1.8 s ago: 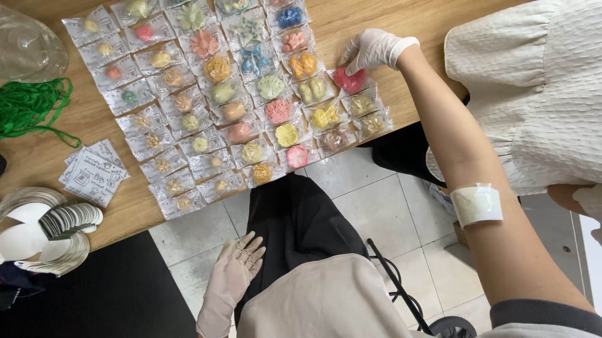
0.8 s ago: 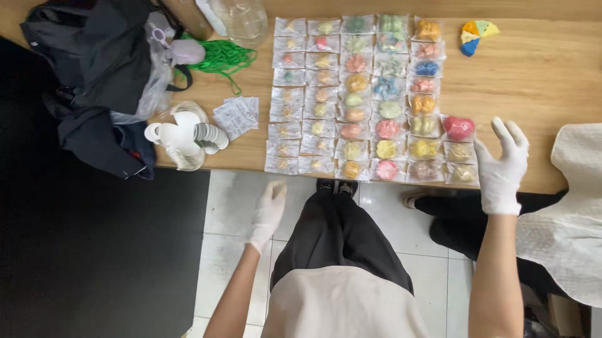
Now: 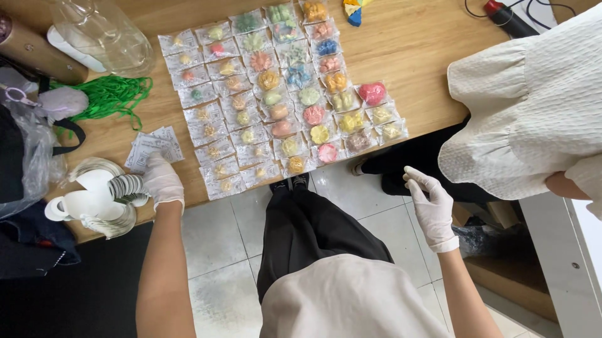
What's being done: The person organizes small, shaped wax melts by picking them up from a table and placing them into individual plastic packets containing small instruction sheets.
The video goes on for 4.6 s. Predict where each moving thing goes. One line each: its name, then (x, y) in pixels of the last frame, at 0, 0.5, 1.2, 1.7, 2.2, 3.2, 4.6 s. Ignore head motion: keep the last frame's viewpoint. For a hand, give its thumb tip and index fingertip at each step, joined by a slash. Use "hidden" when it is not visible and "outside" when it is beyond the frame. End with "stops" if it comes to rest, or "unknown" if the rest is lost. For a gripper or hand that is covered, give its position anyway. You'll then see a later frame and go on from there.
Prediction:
printed plastic packet: (155, 151) (172, 185) (289, 253) (301, 244) (290, 218) (306, 195) (308, 199)
left hand: (161, 160)/(160, 160) (166, 149)/(167, 161) (281, 203)/(277, 208) (278, 196)/(268, 204) (315, 194)/(280, 183) (307, 186)/(271, 167) (303, 186)/(305, 161)
right hand: (409, 183)/(409, 169) (379, 175)/(380, 158) (304, 208)/(301, 188) (330, 185)/(322, 179) (323, 193)/(318, 182) (320, 201)/(319, 189) (320, 191)/(322, 183)

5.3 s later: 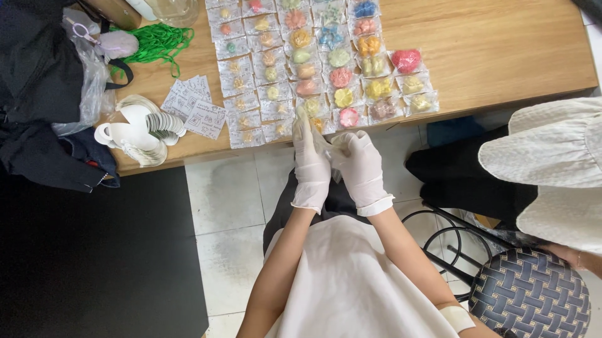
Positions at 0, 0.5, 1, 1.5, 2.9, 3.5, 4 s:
printed plastic packet: (318, 136) (314, 132) (310, 134) (312, 114) (303, 145) (294, 152) (282, 63)
blue wedge wax melt: outside outside outside outside outside outside (330, 53)
left hand: (323, 138)/(299, 112) (321, 140)/(313, 111) (312, 140)/(295, 105) (319, 121)/(299, 97) (274, 148)/(283, 133) (266, 162)/(275, 144) (246, 58)/(238, 52)
right hand: (331, 148)/(339, 143) (337, 148)/(344, 137) (328, 140)/(333, 134) (335, 112)/(336, 106) (384, 12)/(412, 1) (411, 11)/(422, 7) (333, 115)/(321, 95)

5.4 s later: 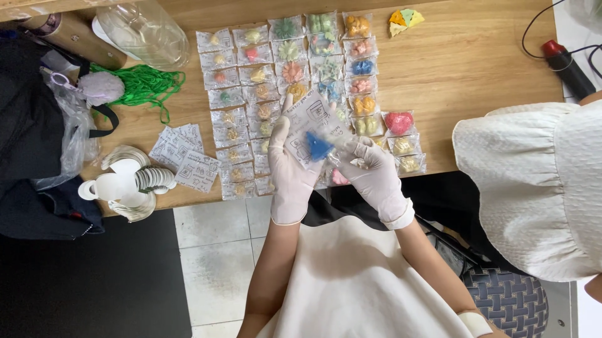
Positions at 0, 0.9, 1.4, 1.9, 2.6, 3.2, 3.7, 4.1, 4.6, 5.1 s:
printed plastic packet: (315, 130) (324, 124) (324, 120) (327, 147) (343, 157) (340, 168) (329, 172) (339, 179) (340, 174) (343, 198)
blue wedge wax melt: (318, 146) (329, 130) (317, 120) (316, 131) hidden hidden hidden hidden (343, 185) (343, 202)
left hand: (282, 120)/(290, 91) (312, 126)/(303, 96) (318, 135)/(325, 119) (310, 140)/(320, 135) (328, 165)/(334, 153) (326, 169)/(327, 159) (312, 170)/(315, 166) (318, 167)/(328, 160) (336, 174)/(310, 140) (330, 194)/(332, 189)
right hand: (338, 163)/(338, 148) (331, 149)/(346, 131) (324, 146)/(326, 118) (354, 151)/(362, 123) (357, 152)/(368, 111) (365, 164)/(358, 134) (343, 160)/(339, 153) (357, 162)/(350, 159) (350, 176)/(348, 146) (352, 190)/(345, 187)

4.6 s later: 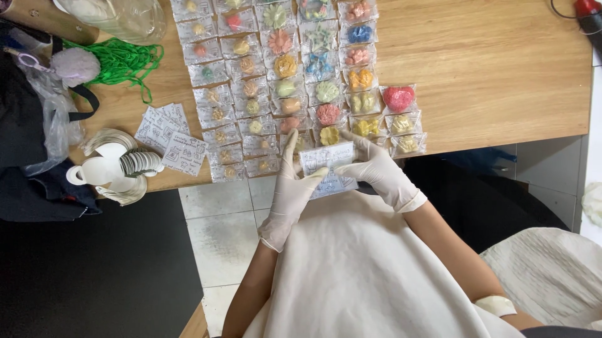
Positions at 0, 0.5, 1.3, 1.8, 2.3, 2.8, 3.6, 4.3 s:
printed plastic packet: (328, 170) (334, 191) (338, 176) (380, 96) (380, 68) (378, 82) stops
blue wedge wax melt: (329, 183) (333, 196) (339, 176) (379, 97) (379, 67) (377, 81) stops
printed plastic packet: (184, 152) (184, 152) (184, 152) (184, 152) (184, 152) (184, 152) (170, 154) (176, 157)
left hand: (325, 169)/(297, 132) (322, 185)/(324, 180) (335, 179)/(337, 167) (304, 147)/(303, 136) (280, 176)/(278, 164) (281, 175)/(279, 163) (197, 165)/(184, 150) (193, 146)/(194, 139)
right hand: (339, 172)/(340, 137) (343, 183)/(337, 180) (352, 170)/(347, 163) (395, 90)/(390, 89) (389, 60)/(388, 61) (394, 50)/(397, 39) (399, 72)/(398, 66) (218, 158)/(211, 138)

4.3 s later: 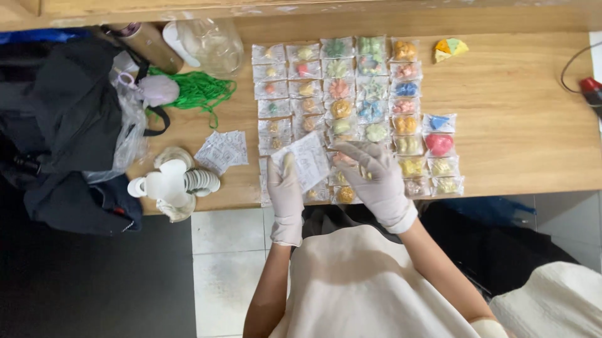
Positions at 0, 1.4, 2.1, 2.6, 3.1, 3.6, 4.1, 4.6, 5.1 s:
printed plastic packet: (301, 161) (354, 147) (380, 147) (372, 161) (350, 158) (346, 157) (358, 145) (371, 135) (383, 134)
left hand: (291, 159)/(292, 153) (363, 169)/(343, 122) (382, 163)/(371, 125) (372, 166)/(349, 138) (343, 171)/(313, 154) (342, 165)/(326, 145) (361, 150)/(338, 119) (354, 151)/(350, 112) (371, 150)/(356, 113)
right hand: (338, 165)/(340, 145) (371, 159)/(375, 152) (385, 155)/(386, 142) (377, 159)/(372, 148) (367, 180)/(355, 171) (369, 175)/(363, 167) (362, 162)/(365, 148) (377, 152)/(379, 141) (381, 144)/(383, 139)

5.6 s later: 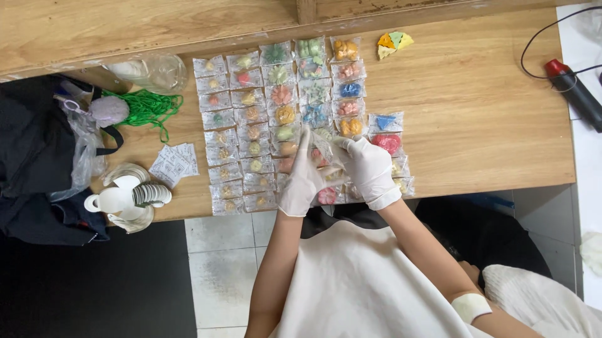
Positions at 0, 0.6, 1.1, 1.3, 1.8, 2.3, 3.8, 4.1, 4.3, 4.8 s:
printed plastic packet: (325, 155) (298, 163) (277, 199) (280, 196) (285, 147) (261, 156) (273, 157) (284, 152) (282, 150) (287, 147)
yellow wedge wax melt: (405, 40) (405, 40) (405, 44) (404, 45) (387, 114) (286, 176) (278, 163) (285, 153) (283, 144) (289, 142)
left hand: (306, 132)/(323, 143) (277, 148)/(287, 145) (250, 190)/(263, 169) (255, 188)/(267, 168) (258, 138)/(267, 123) (231, 150)/(241, 112) (262, 154)/(290, 128) (278, 151)/(289, 141) (287, 156)/(295, 141) (280, 149)/(294, 138)
right hand: (337, 148)/(338, 143) (395, 77)/(408, 55) (389, 54)/(405, 29) (394, 56)/(407, 38) (389, 117)/(381, 106) (279, 195)/(285, 162) (293, 194)/(282, 175) (291, 195)/(283, 175) (284, 198)/(277, 168) (282, 201)/(277, 161)

